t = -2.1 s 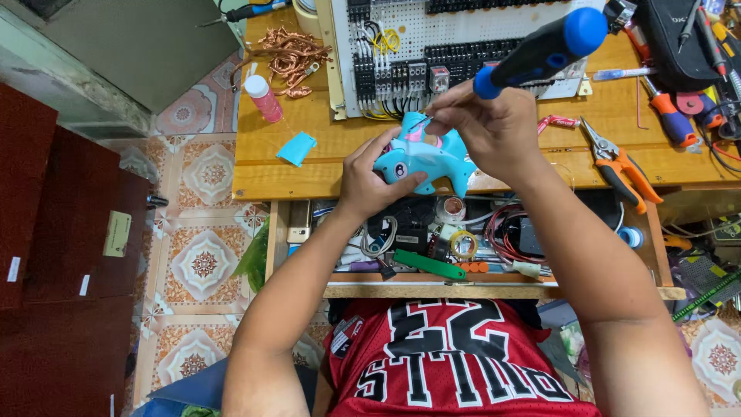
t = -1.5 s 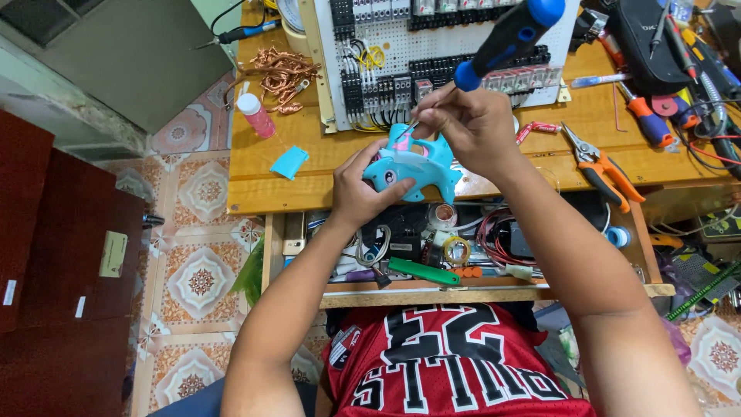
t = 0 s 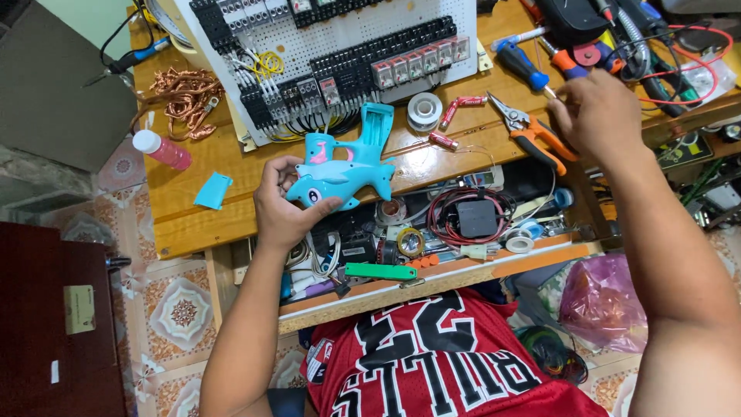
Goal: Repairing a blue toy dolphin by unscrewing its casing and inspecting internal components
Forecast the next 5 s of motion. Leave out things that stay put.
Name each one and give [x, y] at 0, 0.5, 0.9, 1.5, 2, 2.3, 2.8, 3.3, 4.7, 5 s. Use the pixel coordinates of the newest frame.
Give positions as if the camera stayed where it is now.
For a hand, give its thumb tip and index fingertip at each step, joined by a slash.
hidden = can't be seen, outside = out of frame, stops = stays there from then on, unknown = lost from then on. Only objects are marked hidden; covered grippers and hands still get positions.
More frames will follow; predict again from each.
blue toy dolphin bubble gun: [345, 174] [344, 173] [340, 173] [330, 182] [334, 178] stops
left hand: [337, 199]/[299, 165] [335, 202]/[292, 161] [339, 203]/[297, 163] [336, 203]/[290, 163] [334, 203]/[274, 159] [335, 206]/[265, 153] [342, 206]/[262, 152] [336, 207]/[275, 159] [338, 200]/[294, 167] [336, 201]/[292, 167]
right hand: [550, 103]/[562, 96] [488, 127]/[491, 122] [485, 123]/[495, 119] [314, 170]/[312, 163] [292, 164]/[289, 162] [303, 171]/[294, 166] [300, 174]/[289, 169] [292, 135]/[286, 130] [480, 126]/[484, 123] [472, 126]/[489, 122]

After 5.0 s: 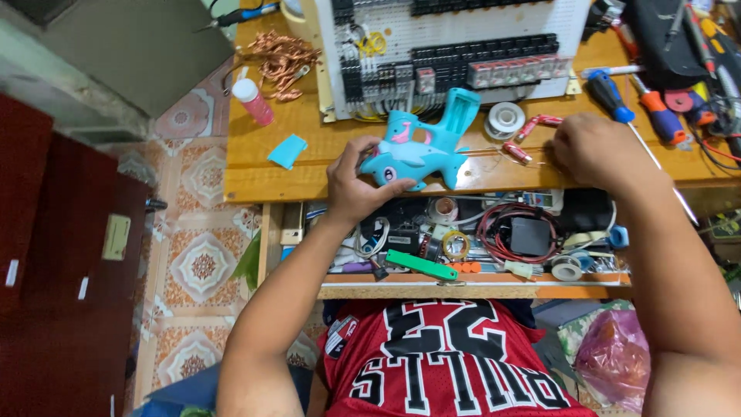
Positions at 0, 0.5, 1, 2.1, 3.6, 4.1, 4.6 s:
blue toy dolphin bubble gun: [417, 158] [394, 154] [422, 151] [414, 176] [420, 165] stops
left hand: [411, 183]/[378, 142] [408, 189]/[376, 136] [405, 187]/[374, 139] [402, 188]/[374, 151] [404, 184]/[371, 151] [403, 179]/[368, 155] [395, 173]/[368, 154]
right hand: [551, 144]/[567, 145] [386, 169]/[396, 163] [361, 167]/[373, 160] [378, 159]/[373, 153] [373, 169]/[373, 153] stops

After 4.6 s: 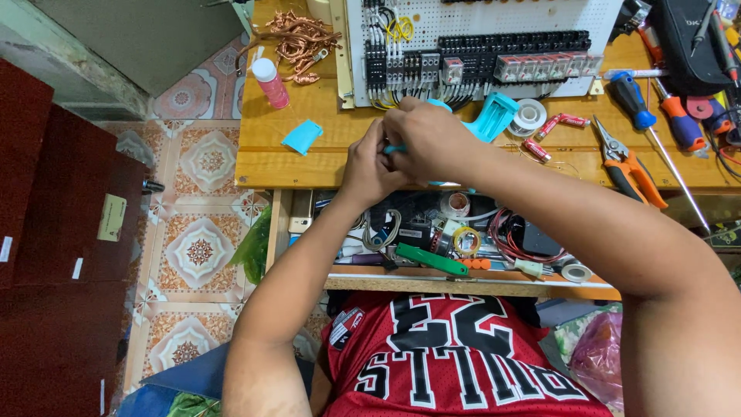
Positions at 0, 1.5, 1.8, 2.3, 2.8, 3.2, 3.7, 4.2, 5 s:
long screwdriver with blue and black handle: [645, 122] [645, 122] [645, 122] [645, 122] [645, 122] [645, 122] [645, 122] [645, 122] outside
left hand: [418, 164]/[391, 143] [396, 164]/[408, 123] [399, 160]/[408, 123] [400, 160]/[410, 125] [401, 161]/[407, 127] [400, 161]/[407, 127] [400, 163]/[407, 124] [406, 161]/[418, 127] [408, 162]/[420, 128]
right hand: [396, 158]/[399, 140] [403, 156]/[403, 139] [402, 158]/[402, 140] [401, 157]/[403, 141] [404, 156]/[402, 143] [404, 157]/[402, 143] [427, 155]/[433, 143] [650, 146]/[671, 140] outside/[729, 144]

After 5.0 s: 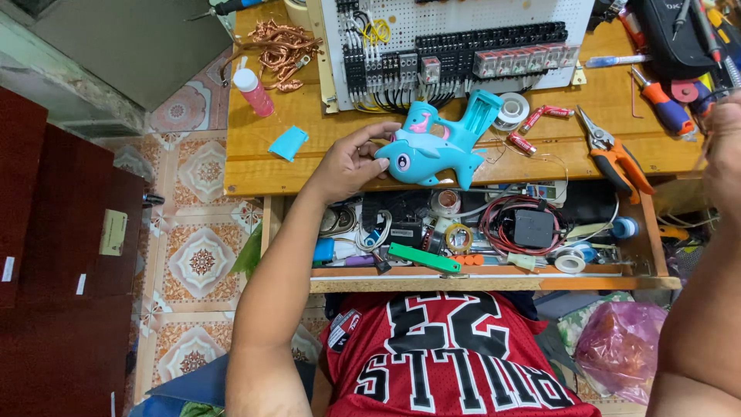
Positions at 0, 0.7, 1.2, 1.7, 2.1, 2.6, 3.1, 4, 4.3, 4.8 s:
blue toy dolphin bubble gun: [432, 153] [426, 151] [424, 150] [423, 151] [424, 151] [422, 152] [420, 155] [417, 157] [417, 157] [423, 156]
long screwdriver with blue and black handle: [718, 125] [520, 139] [472, 146] [467, 143] [466, 148] [449, 136] [443, 134] [439, 150] [437, 144] [447, 150]
right hand: [726, 102]/[711, 122] [502, 142]/[502, 139] [447, 150]/[453, 148] [445, 146]/[449, 144] [444, 151]/[448, 149] [414, 148]/[408, 146] [403, 151]/[399, 144] [401, 162]/[414, 163] [397, 159]/[401, 151] [491, 163]/[429, 107]

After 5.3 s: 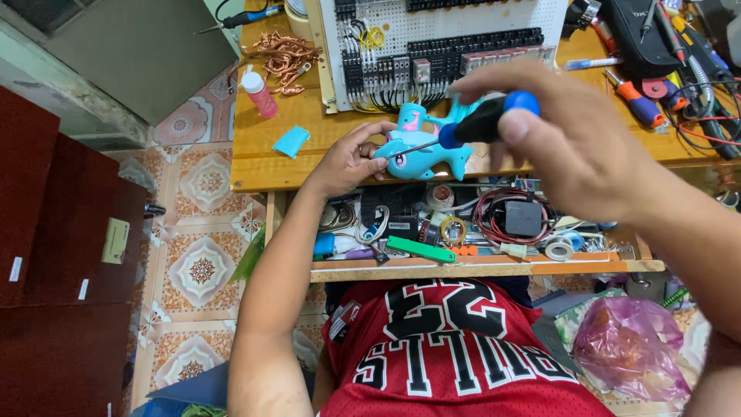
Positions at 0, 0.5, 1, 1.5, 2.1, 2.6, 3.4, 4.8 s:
right hand: [510, 119]/[464, 87] [447, 156]/[515, 116] [493, 164]/[475, 123] [453, 164]/[471, 100] [463, 153]/[450, 102] [440, 164]/[467, 103] [433, 159]/[457, 99] [453, 157]/[473, 79]

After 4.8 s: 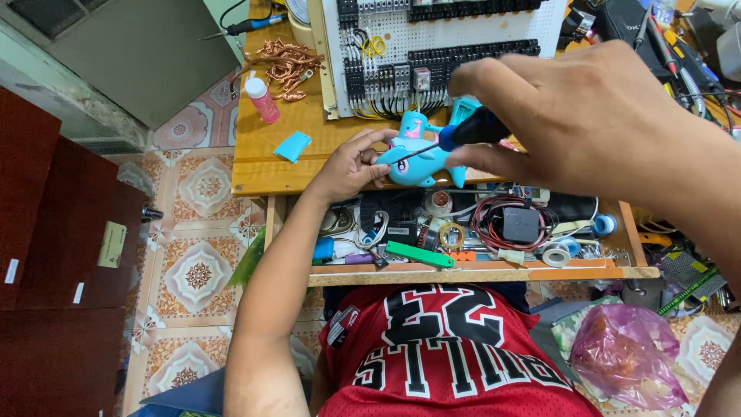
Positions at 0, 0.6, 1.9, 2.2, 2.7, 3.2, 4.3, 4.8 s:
long screwdriver with blue and black handle: [449, 139] [475, 136] [433, 94] [437, 91] [410, 88] [417, 74] [419, 94] [418, 91]
right hand: [453, 158]/[472, 84] [486, 128]/[513, 106] [419, 95]/[443, 39] [426, 94]/[448, 28] [396, 119]/[396, 107] [400, 102]/[398, 99] [387, 114]/[392, 113] [393, 115]/[391, 111]

